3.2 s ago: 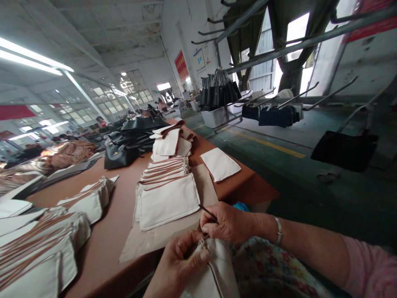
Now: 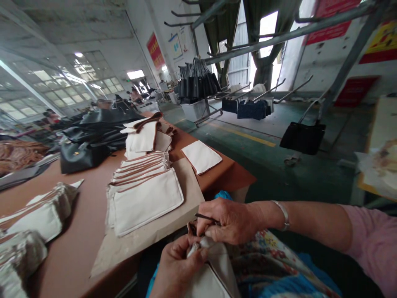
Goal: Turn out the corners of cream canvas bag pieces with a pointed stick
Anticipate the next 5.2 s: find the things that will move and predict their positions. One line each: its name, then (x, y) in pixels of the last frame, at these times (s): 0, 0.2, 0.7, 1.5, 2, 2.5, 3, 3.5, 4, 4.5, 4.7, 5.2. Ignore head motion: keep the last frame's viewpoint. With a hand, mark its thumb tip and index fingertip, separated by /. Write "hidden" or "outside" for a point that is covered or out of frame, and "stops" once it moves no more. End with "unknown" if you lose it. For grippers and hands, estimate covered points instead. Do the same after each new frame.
thin dark pointed stick: (208, 219) (203, 231) (198, 216) (196, 212) (195, 209) (195, 216) (201, 210) (201, 210) (202, 212) (224, 250) (236, 264) (213, 208)
cream canvas pouch with brown lining: (214, 271) (214, 276) (216, 272) (199, 269) (195, 268) (198, 267) (201, 268) (204, 268) (210, 268) (214, 277) (216, 282) (214, 269)
left hand: (208, 250)/(204, 250) (206, 252)/(202, 253) (214, 253)/(209, 255) (189, 234)/(194, 248) (187, 233)/(186, 248) (189, 234)/(188, 249) (192, 236)/(188, 252) (193, 230)/(189, 251) (202, 236)/(196, 249) (206, 244)/(203, 256) (208, 252)/(202, 263) (204, 247)/(200, 267)
right hand: (211, 235)/(201, 239) (204, 243)/(200, 242) (201, 236)/(201, 239) (187, 246)/(193, 236) (194, 240)/(193, 235) (192, 233)/(198, 234) (193, 234)/(205, 234) (198, 243)/(199, 239) (199, 233)/(200, 235) (214, 246)/(201, 247) (221, 251)/(207, 248) (209, 229)/(211, 238)

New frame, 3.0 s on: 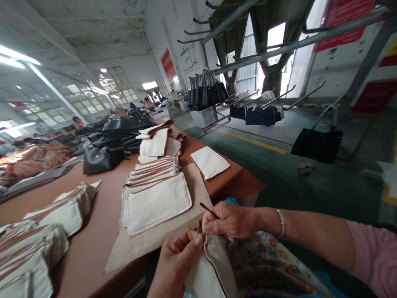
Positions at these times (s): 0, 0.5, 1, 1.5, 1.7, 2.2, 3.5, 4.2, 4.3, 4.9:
thin dark pointed stick: (211, 212) (211, 213) (212, 214) (233, 253) (245, 267) (223, 211) (219, 222) (217, 246) (216, 249) (222, 209)
cream canvas pouch with brown lining: (211, 267) (214, 267) (219, 269) (224, 278) (225, 282) (224, 268) (219, 281) (225, 289) (226, 289) (221, 269)
left hand: (202, 236)/(198, 251) (204, 230)/(200, 251) (212, 237)/(206, 251) (216, 244)/(213, 257) (218, 252)/(212, 263) (214, 246)/(209, 266) (203, 250)/(207, 272) (210, 252)/(212, 262) (208, 252)/(212, 259) (196, 260)/(197, 270)
right hand: (204, 234)/(215, 236) (208, 244)/(208, 241) (209, 235)/(209, 236) (224, 248)/(211, 248) (230, 253)/(217, 249) (219, 229)/(220, 240) (220, 249)/(223, 247) (218, 252)/(219, 253) (217, 253)/(216, 252) (216, 232)/(218, 231)

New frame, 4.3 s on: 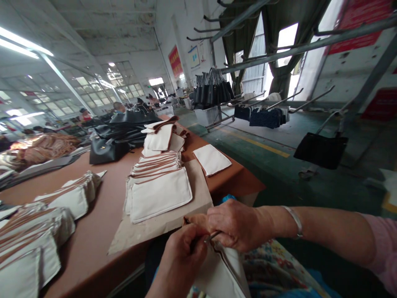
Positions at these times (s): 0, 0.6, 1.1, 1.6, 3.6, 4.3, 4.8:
thin dark pointed stick: (214, 234) (221, 200) (192, 207) (205, 195) hidden (217, 206) (219, 207)
cream canvas pouch with brown lining: (222, 270) (217, 251) (202, 256) (193, 253) (205, 252) (211, 255) (212, 258)
left hand: (207, 238)/(210, 245) (196, 243)/(196, 252) (196, 234)/(194, 244) (163, 295)/(160, 279) unknown
right hand: (215, 238)/(215, 238) (215, 220)/(217, 220) (192, 252)/(190, 231) (206, 212)/(204, 208) (209, 225)/(207, 229) (211, 219)/(219, 231) (212, 236)/(219, 236)

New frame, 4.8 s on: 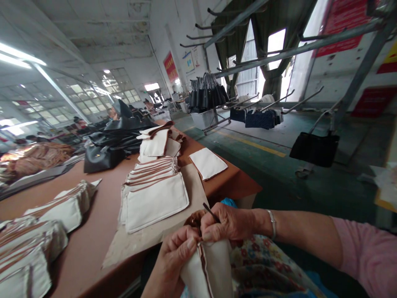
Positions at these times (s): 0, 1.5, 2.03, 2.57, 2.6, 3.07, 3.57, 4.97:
thin dark pointed stick: (213, 214) (167, 137) (193, 175) (168, 175) (168, 176) (179, 185) (200, 212) (227, 250)
cream canvas pouch with brown lining: (208, 267) (144, 136) (152, 137) stops
cream canvas pouch with brown lining: (157, 202) (157, 202) (155, 204) (161, 209) (162, 209) (169, 219) (189, 262) (205, 271)
left hand: (195, 239)/(194, 252) (160, 203)/(158, 195) (172, 181)/(171, 180) (183, 207)/(185, 209) (183, 208)/(185, 210) unknown
right hand: (204, 245)/(213, 244) (160, 142)/(162, 142) (186, 175)/(185, 175) (167, 182)/(167, 182) (166, 182)/(167, 182) (170, 199)/(164, 205) (188, 242)/(191, 241) (210, 249)/(208, 250)

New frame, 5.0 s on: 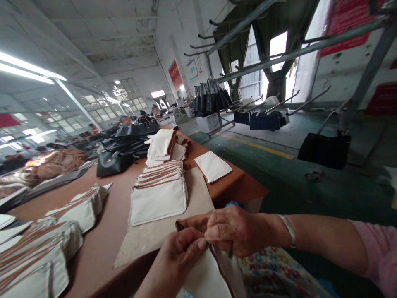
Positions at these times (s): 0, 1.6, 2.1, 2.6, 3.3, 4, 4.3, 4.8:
thin dark pointed stick: (231, 248) hidden hidden (205, 197) (208, 199) (210, 199) (216, 211) (224, 222)
cream canvas pouch with brown lining: (211, 267) hidden hidden (198, 246) (207, 249) (207, 254) (204, 258) (211, 262)

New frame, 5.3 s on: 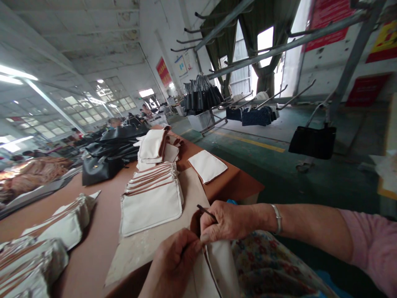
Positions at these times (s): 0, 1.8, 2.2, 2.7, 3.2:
thin dark pointed stick: (208, 214) (159, 145) (182, 174) (177, 182) (169, 197)
cream canvas pouch with brown lining: (215, 267) (143, 147) stops
cream canvas pouch with brown lining: (151, 209) (151, 209) (150, 211) (156, 219) (167, 250)
left hand: (202, 240)/(196, 256) (137, 234)/(133, 231) (165, 190)/(166, 188) (172, 221)/(173, 225) unknown
right hand: (203, 246)/(210, 246) (150, 148)/(155, 152) (174, 178)/(173, 179) (167, 191)/(164, 190) (161, 214)/(153, 216)

